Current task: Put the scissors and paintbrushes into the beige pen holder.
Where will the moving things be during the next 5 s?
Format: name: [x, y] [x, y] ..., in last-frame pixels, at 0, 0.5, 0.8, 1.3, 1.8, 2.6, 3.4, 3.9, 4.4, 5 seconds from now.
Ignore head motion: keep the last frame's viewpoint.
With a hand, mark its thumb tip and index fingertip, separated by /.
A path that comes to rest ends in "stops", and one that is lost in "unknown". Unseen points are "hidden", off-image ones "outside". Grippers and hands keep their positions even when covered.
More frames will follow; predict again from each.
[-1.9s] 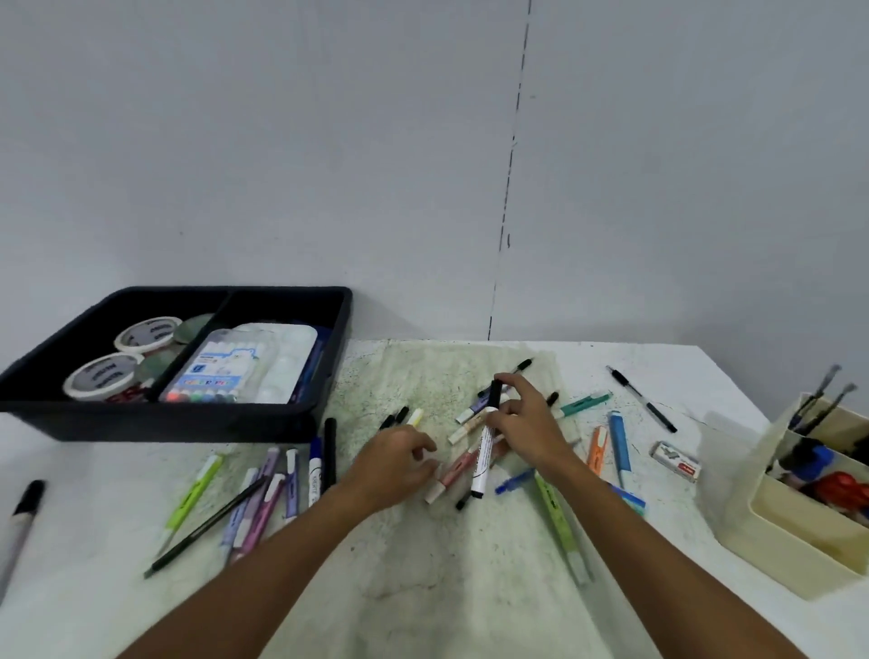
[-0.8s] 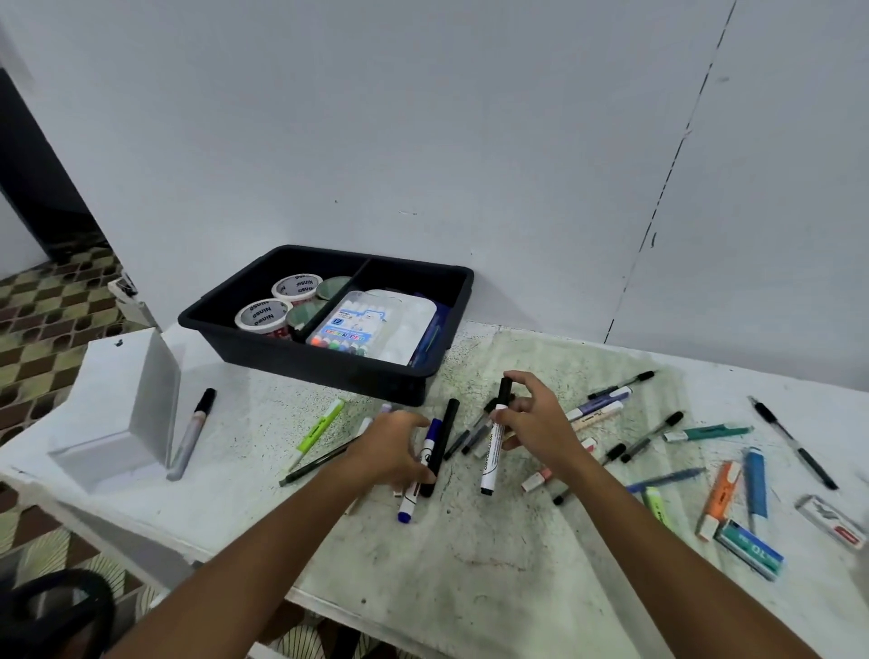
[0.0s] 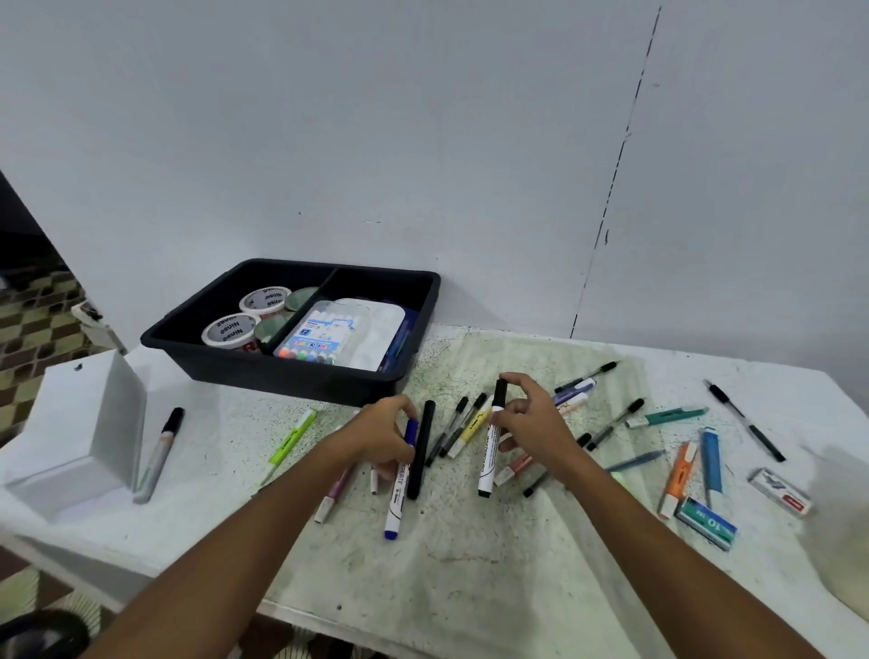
white marker with black cap: [492, 439] [602, 400] outside outside outside outside hidden hidden hidden hidden
white marker with blue cap: [401, 478] [552, 399] [803, 367] outside outside hidden hidden hidden hidden hidden
all-black marker: [421, 450] [421, 450] [421, 450] [421, 450] [421, 450] [421, 450] [421, 450] [421, 450] [421, 450] [408, 438]
left hand: [408, 458]/[413, 423] [562, 383]/[575, 335] [811, 351]/[839, 302] outside outside outside [693, 432]/[707, 408] [394, 440]/[397, 430] [340, 448]/[343, 441] [219, 446]/[210, 425]
right hand: [491, 416]/[497, 376] [606, 371]/[613, 329] outside outside outside outside [739, 417]/[732, 386] [463, 418]/[455, 402] [415, 422]/[430, 409] [407, 403]/[397, 386]

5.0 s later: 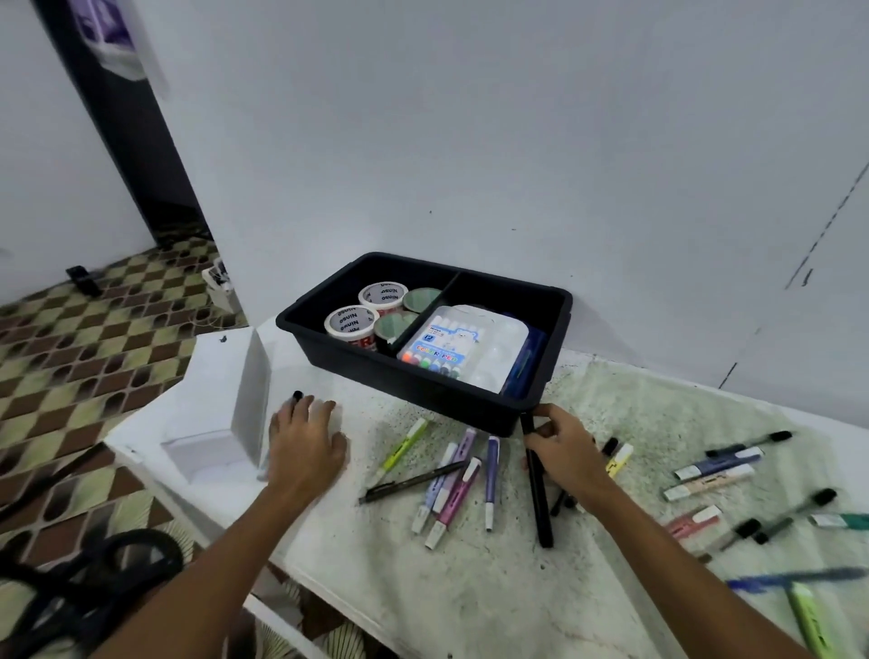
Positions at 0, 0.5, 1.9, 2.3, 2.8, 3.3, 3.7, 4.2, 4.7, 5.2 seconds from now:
all-black marker: [536, 480] [543, 479] hidden hidden hidden outside outside outside hidden hidden
grey marker with black cap: [282, 428] [324, 429] hidden hidden outside hidden hidden hidden hidden hidden

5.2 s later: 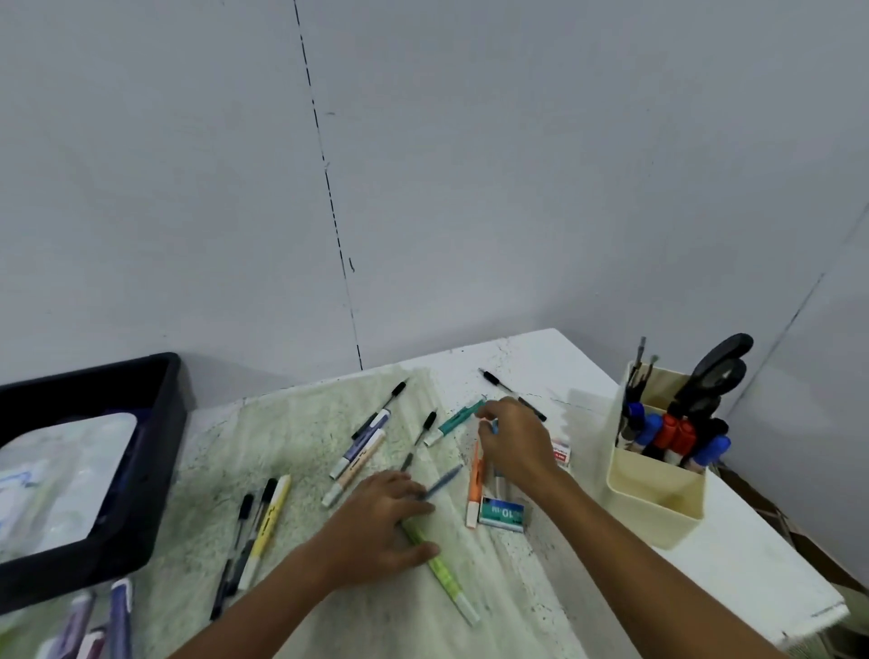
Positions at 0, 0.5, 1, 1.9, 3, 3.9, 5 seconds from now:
black retractable pen: [513, 395] [502, 386] [487, 370] [499, 441] [460, 414] [431, 412] [481, 416]
clear pen with black grip: [418, 442] [418, 442] [415, 450] [408, 458] [420, 421] [427, 423] [477, 423]
clear pen with black grip: [351, 540] [351, 540] [351, 540] [351, 540] [351, 540] [358, 526] [473, 419]
left hand: [444, 545]/[438, 504] [423, 503]/[429, 472] [417, 482]/[423, 460] [414, 466]/[418, 458] [419, 414]/[423, 423] [380, 496]/[369, 494] [425, 457]/[418, 449]
right hand: [484, 416]/[477, 406] [503, 382]/[506, 381] [485, 366]/[487, 368] [468, 410]/[462, 403] [440, 373]/[427, 376] [408, 383]/[396, 379] [444, 388]/[436, 384]

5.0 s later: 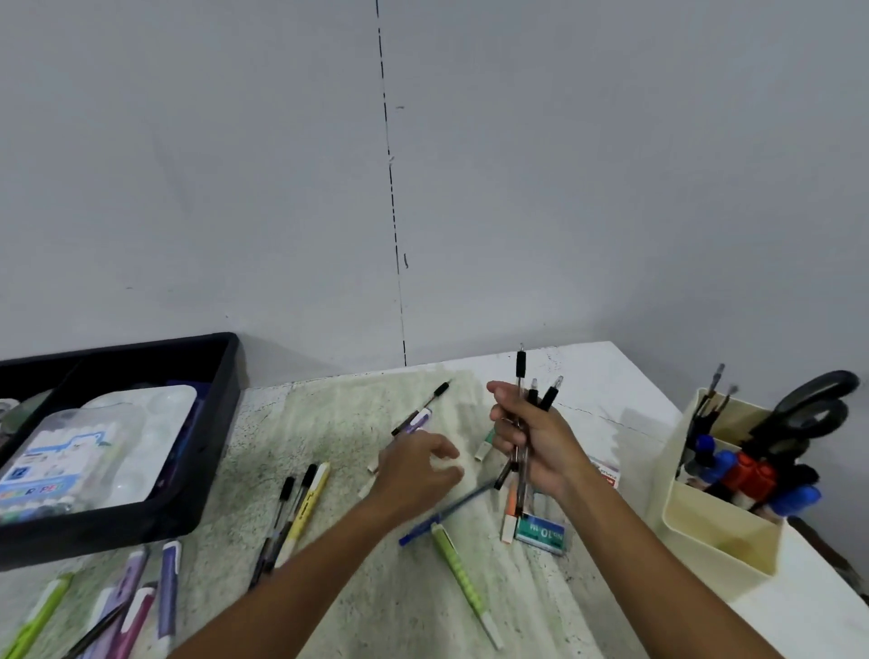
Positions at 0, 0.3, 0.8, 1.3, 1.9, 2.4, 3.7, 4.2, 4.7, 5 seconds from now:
black retractable pen: [530, 429] [546, 430] [512, 432] [496, 426] hidden hidden hidden hidden hidden hidden
clear pen with black grip: [521, 435] [539, 440] hidden hidden hidden hidden hidden hidden hidden hidden
clear pen with black grip: [520, 432] [541, 436] [506, 438] [492, 432] [466, 449] [466, 432] hidden hidden hidden hidden
blue ballpoint pen: [448, 511] [474, 491] [460, 433] [465, 441] [462, 402] [494, 369] [504, 379] [506, 385] [509, 385] [492, 376]
clear pen with black grip: [421, 408] [421, 408] [421, 408] [421, 408] [421, 408] [421, 408] [421, 408] [431, 396] [426, 379] [461, 375]
left hand: [465, 464]/[458, 454] [481, 485]/[475, 478] [467, 409]/[469, 405] [431, 407]/[444, 405] [409, 388]/[455, 407] [468, 458]/[460, 432] [419, 403]/[416, 399] [424, 390]/[419, 401] [420, 377]/[423, 387] [455, 382]/[462, 384]
right hand: [492, 396]/[483, 391] [515, 392]/[499, 386] [484, 393]/[468, 391] [465, 395]/[456, 390] [445, 383]/[445, 369] [487, 347]/[482, 342] [482, 374]/[478, 365] [487, 375]/[481, 367] [489, 375]/[485, 367] [476, 360]/[472, 356]

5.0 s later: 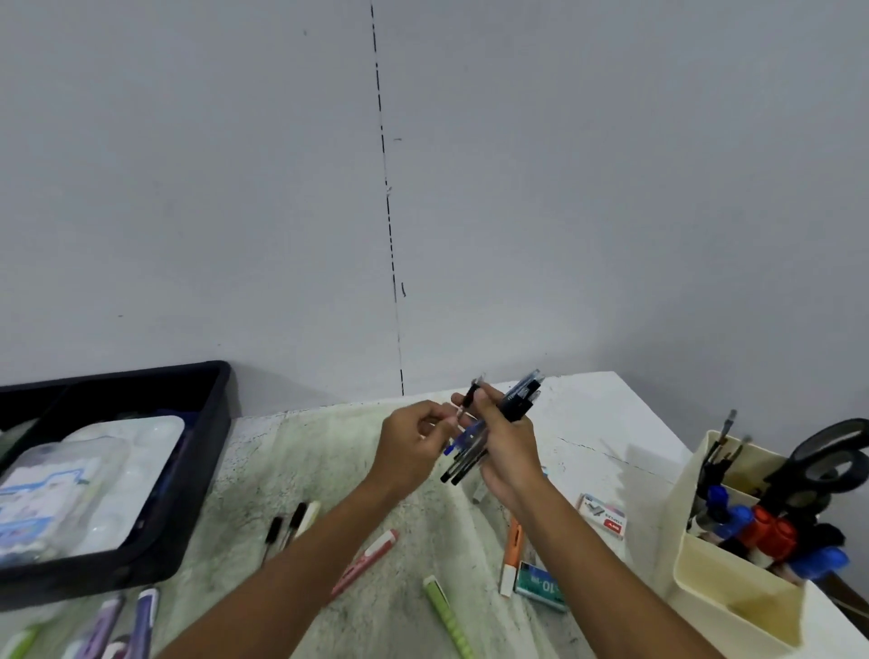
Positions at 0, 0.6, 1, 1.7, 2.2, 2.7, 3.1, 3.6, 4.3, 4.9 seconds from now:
blue ballpoint pen: [490, 413] [440, 408] [366, 425] [354, 456] [361, 452] [371, 455] [358, 458] hidden hidden hidden
clear pen with black cap: [293, 523] [293, 523] [293, 523] [274, 548] [326, 471] hidden hidden hidden hidden hidden
clear pen with black grip: [269, 542] [269, 542] [269, 542] [269, 542] [269, 542] [251, 563] [238, 579] [302, 502] hidden hidden
left hand: [452, 420]/[458, 422] [337, 422]/[372, 427] [285, 464]/[293, 459] [280, 551]/[272, 554] [327, 487]/[337, 477] [319, 508]/[321, 488] [256, 563]/[251, 564] [294, 498]/[301, 484] [290, 476]/[314, 479] [234, 550]/[253, 542]
right hand: [474, 396]/[469, 391] [407, 405]/[408, 392] [336, 420]/[336, 409] [329, 445]/[326, 438] [339, 429]/[335, 436] [340, 464]/[338, 443] [328, 467]/[326, 447] [303, 455]/[303, 449] [335, 454]/[331, 437] [299, 495]/[294, 483]

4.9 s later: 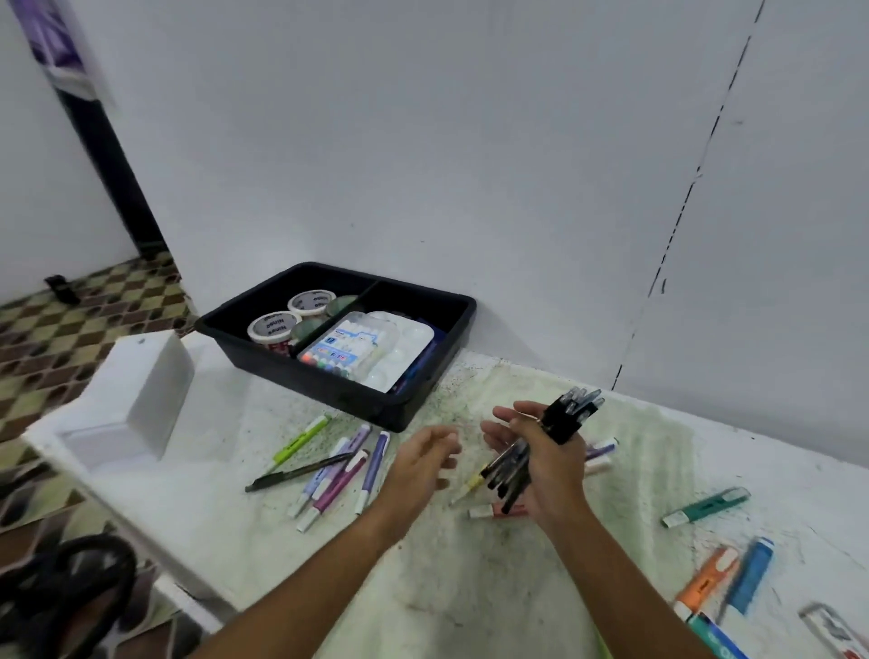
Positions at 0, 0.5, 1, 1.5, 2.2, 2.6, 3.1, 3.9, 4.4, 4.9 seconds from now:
slim dark pen: [300, 472] [298, 470] [368, 443] [473, 474] [572, 477] [834, 620] hidden hidden hidden hidden
left hand: [453, 433]/[465, 437] [303, 473]/[309, 461] [379, 452]/[390, 434] [453, 445]/[461, 458] [536, 445]/[599, 477] [816, 586]/[834, 563] outside outside outside outside
right hand: [509, 421]/[510, 410] [438, 419]/[439, 416] [407, 421]/[408, 419] [488, 439]/[496, 435] [558, 459]/[563, 456] [761, 600]/[766, 592] outside outside outside outside

